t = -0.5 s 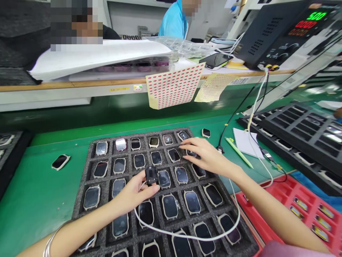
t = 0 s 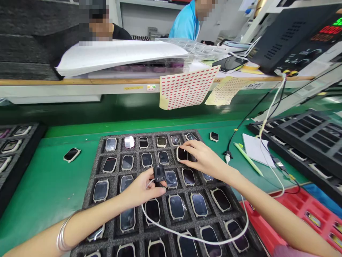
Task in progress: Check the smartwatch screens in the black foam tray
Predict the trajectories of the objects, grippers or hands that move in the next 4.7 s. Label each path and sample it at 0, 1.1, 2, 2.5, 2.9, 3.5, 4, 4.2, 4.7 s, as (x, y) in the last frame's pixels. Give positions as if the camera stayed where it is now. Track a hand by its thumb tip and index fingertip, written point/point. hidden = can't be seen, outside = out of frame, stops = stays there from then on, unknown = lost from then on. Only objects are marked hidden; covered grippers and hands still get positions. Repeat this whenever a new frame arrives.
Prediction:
black charging dock with white cable: (159, 174) hidden (157, 171) (157, 172) (157, 170) (154, 167) hidden hidden hidden
silver smartwatch body: (182, 153) (157, 174) (180, 154) (182, 154) stops
silver smartwatch body: (164, 158) (164, 158) (164, 158) (163, 157) (163, 156) (163, 157) (153, 168) stops
left hand: (168, 190)/(166, 179) (164, 179)/(163, 178) (167, 180)/(166, 178) (165, 183)/(166, 174) (165, 184)/(163, 174) (163, 178)/(161, 170) (162, 171)/(161, 166) (162, 171)/(159, 172) (163, 174)/(161, 173)
right hand: (181, 161)/(178, 150) (160, 184)/(152, 166) (179, 163)/(176, 150) (167, 163)/(164, 153) (167, 158)/(167, 156) (161, 160)/(160, 149) (157, 174)/(149, 163) (153, 179)/(148, 163) (154, 181)/(149, 163)

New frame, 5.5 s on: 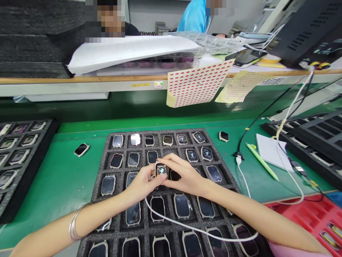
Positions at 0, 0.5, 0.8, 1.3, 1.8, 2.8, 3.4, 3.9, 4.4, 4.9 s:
black charging dock with white cable: hidden (155, 174) (153, 171) (152, 170) hidden hidden (155, 180) (145, 167) (145, 173) hidden
silver smartwatch body: (161, 171) (173, 155) stops
silver smartwatch body: (152, 156) (152, 156) (150, 157) (158, 153) (151, 173) (153, 174) (153, 163) (153, 155) stops
silver smartwatch body: (133, 159) (133, 159) (133, 159) (133, 159) (133, 159) (133, 159) (133, 159) (141, 141) (150, 171) (148, 172)
left hand: (168, 174)/(168, 172) (164, 181)/(163, 177) (160, 179)/(160, 173) (161, 184)/(158, 174) (158, 176)/(158, 177) (159, 178)/(160, 176) (164, 192)/(164, 193) (155, 182)/(154, 171) (158, 179)/(159, 169) (154, 174)/(156, 173)
right hand: (162, 180)/(156, 161) (172, 160)/(167, 147) (156, 161)/(153, 154) (158, 163)/(152, 151) (153, 180)/(147, 165) (155, 184)/(148, 166) (139, 160)/(138, 152) (139, 151)/(139, 144) (156, 176)/(148, 165) (153, 178)/(145, 165)

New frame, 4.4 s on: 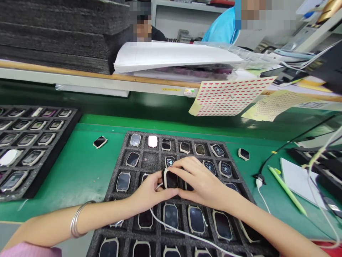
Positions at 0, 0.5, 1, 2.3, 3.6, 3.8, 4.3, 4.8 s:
silver smartwatch body: (170, 179) (167, 179) (166, 181) (151, 173) (148, 159) stops
silver smartwatch body: (133, 159) (133, 159) (133, 159) (133, 159) (142, 185) (140, 183) stops
left hand: (178, 189)/(177, 178) (174, 183)/(174, 181) (173, 185)/(172, 184) (161, 190)/(159, 184) (147, 203)/(149, 182) (144, 190)/(149, 180) (143, 192)/(148, 184) (143, 189)/(148, 180)
right hand: (176, 185)/(169, 172) (171, 186)/(165, 172) (171, 188)/(164, 173) (151, 183)/(150, 169) (140, 198)/(136, 179) (137, 194)/(134, 176) (136, 199)/(133, 177) (137, 200)/(132, 177)

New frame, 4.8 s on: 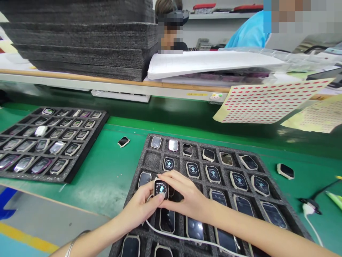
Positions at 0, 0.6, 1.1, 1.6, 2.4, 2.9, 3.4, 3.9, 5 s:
silver smartwatch body: (161, 189) (160, 190) (159, 189) (158, 187) (150, 160) (156, 145) stops
silver smartwatch body: (144, 179) (144, 179) (144, 179) (144, 179) (144, 179) (140, 190) (152, 201) (143, 197) (161, 190)
right hand: (161, 203)/(156, 178) (160, 203)/(156, 179) (159, 201)/(155, 181) (159, 196)/(153, 175) (149, 165)/(152, 164) (141, 191)/(144, 189) (156, 215)/(149, 194) (155, 230)/(146, 202) (170, 208)/(162, 179)

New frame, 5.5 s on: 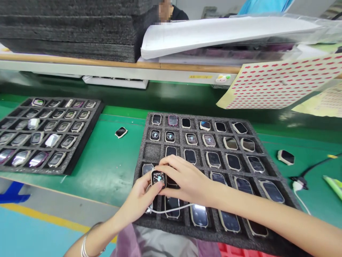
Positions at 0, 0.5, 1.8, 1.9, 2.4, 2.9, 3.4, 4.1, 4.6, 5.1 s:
silver smartwatch body: (158, 179) (160, 173) (151, 152) stops
silver smartwatch body: (171, 151) hidden (165, 176) (166, 177) (166, 178) (164, 177) (165, 178) (170, 179) (169, 182) (169, 184)
left hand: (163, 180)/(166, 174) (165, 183)/(166, 171) (174, 179)/(176, 170) (174, 181)/(178, 171) (174, 181)/(179, 173) (170, 181)/(172, 185) (168, 181)/(171, 187) (176, 186)/(174, 184) (176, 188)/(173, 188) (176, 188)/(172, 191)
right hand: (160, 190)/(155, 171) (160, 177)/(155, 163) (167, 185)/(161, 168) (167, 187)/(161, 170) (168, 188)/(162, 171) (169, 188)/(161, 171) (172, 179)/(162, 167) (172, 189)/(167, 174) (170, 192)/(166, 177) (170, 194)/(166, 178)

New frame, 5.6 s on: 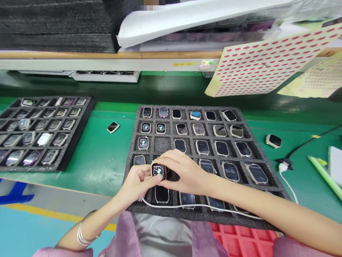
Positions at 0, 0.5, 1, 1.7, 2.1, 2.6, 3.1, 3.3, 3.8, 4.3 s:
black charging dock with white cable: hidden hidden hidden hidden (160, 166) (172, 166) hidden hidden hidden hidden
silver smartwatch body: (158, 171) (160, 170) (160, 168) (157, 169) (165, 145) stops
silver smartwatch body: (180, 146) (180, 146) (180, 146) (180, 146) (180, 146) (181, 146) (188, 159) (186, 160) (184, 164) (185, 165)
left hand: (164, 174)/(161, 178) (166, 179)/(163, 176) (167, 181)/(162, 174) (162, 175)/(163, 171) (168, 178)/(166, 165) (181, 176)/(182, 170) (191, 175)/(189, 161) (193, 171)/(191, 162) (190, 171)/(187, 170) (192, 173)/(189, 173)
right hand: (159, 180)/(154, 165) (160, 178)/(155, 164) (161, 176)/(155, 163) (157, 176)/(153, 163) (161, 156)/(160, 143) (182, 153)/(182, 145) (189, 163)/(186, 151) (185, 167)/(180, 156) (183, 172)/(179, 160) (183, 174)/(179, 159)

